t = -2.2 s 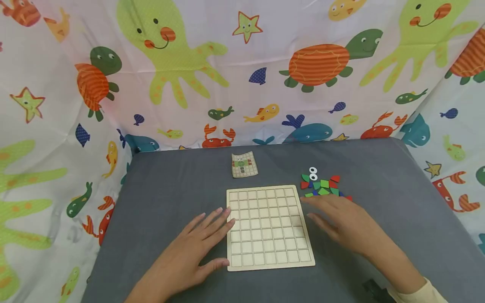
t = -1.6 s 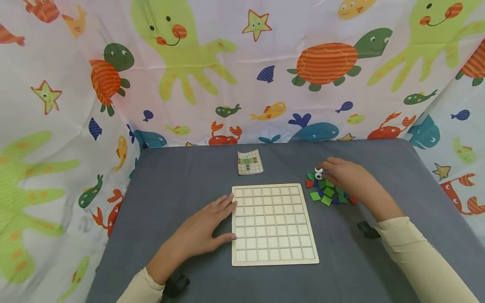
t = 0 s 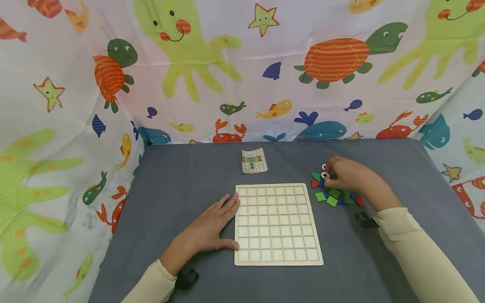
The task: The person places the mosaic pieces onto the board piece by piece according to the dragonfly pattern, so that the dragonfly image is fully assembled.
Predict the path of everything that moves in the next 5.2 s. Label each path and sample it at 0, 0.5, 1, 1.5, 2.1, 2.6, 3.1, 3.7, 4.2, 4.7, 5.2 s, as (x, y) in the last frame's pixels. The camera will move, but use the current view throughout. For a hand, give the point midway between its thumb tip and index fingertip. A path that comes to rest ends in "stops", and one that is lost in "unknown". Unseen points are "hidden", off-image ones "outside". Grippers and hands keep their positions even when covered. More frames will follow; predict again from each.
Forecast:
white googly eye piece: (325, 175) (298, 185) (272, 194) (262, 200) stops
right hand: (326, 177) (302, 187) (277, 196) (268, 198) (266, 202) (266, 202) (266, 201) (266, 202) (270, 197) (300, 176) (323, 167)

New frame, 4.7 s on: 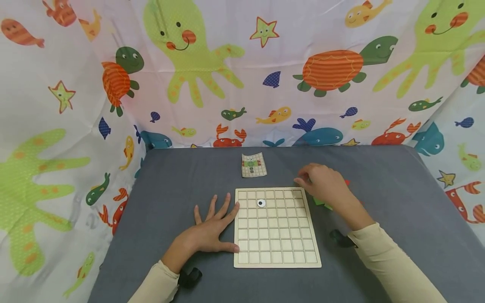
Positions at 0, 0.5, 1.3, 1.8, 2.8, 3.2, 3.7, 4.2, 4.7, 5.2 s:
white googly eye piece: (323, 171) (324, 171) (323, 171) (323, 169) (293, 187) (283, 193) (274, 199) (270, 200) stops
right hand: (298, 180) (321, 171) (323, 173) (322, 170) (295, 188) (284, 193) (275, 200) (271, 203) stops

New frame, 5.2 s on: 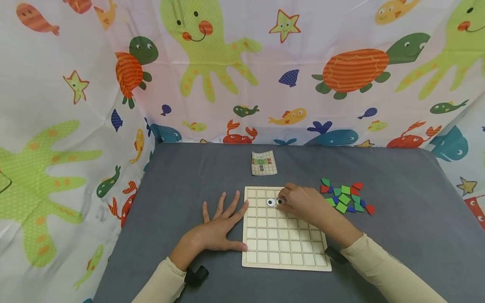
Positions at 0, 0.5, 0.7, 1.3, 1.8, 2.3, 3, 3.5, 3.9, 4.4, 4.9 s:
right hand: (280, 204) (281, 204) (280, 204) (281, 204) (281, 204) (284, 199) (325, 182) (327, 182) (330, 182) (330, 182) (326, 184)

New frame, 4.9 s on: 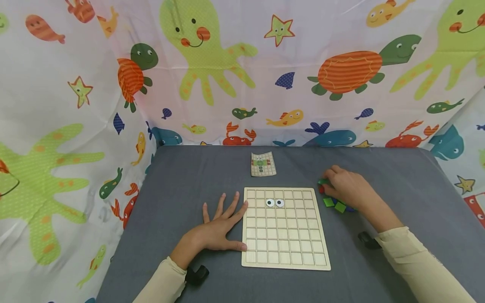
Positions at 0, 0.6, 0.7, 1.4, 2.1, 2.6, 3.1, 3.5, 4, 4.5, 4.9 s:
green quarter-circle tile: (323, 181) (311, 188) (305, 191) (278, 206) (272, 213) stops
right hand: (324, 184) (312, 190) (306, 192) (280, 208) (275, 213) (274, 213) (274, 214) (273, 214) (299, 205) (340, 192) (339, 192)

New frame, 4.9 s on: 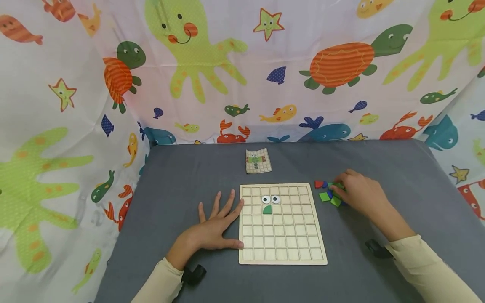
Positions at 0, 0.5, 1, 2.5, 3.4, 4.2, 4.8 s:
green quarter-circle tile: (331, 185) (331, 184) (329, 184) (301, 195) (279, 211) stops
right hand: (334, 187) (329, 187) (326, 185) (301, 196) (278, 212) stops

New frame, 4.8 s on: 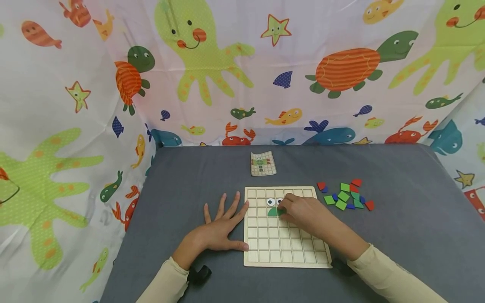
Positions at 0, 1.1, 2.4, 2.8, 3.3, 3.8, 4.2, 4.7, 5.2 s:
green quarter-circle tile: (355, 195) (355, 195) (355, 195) (355, 195) (354, 193) (355, 195) (345, 194) (305, 209) (279, 221)
right hand: (283, 213) (332, 204) (356, 198) (356, 197) (355, 196) (355, 196) (343, 195) (307, 210) (281, 221)

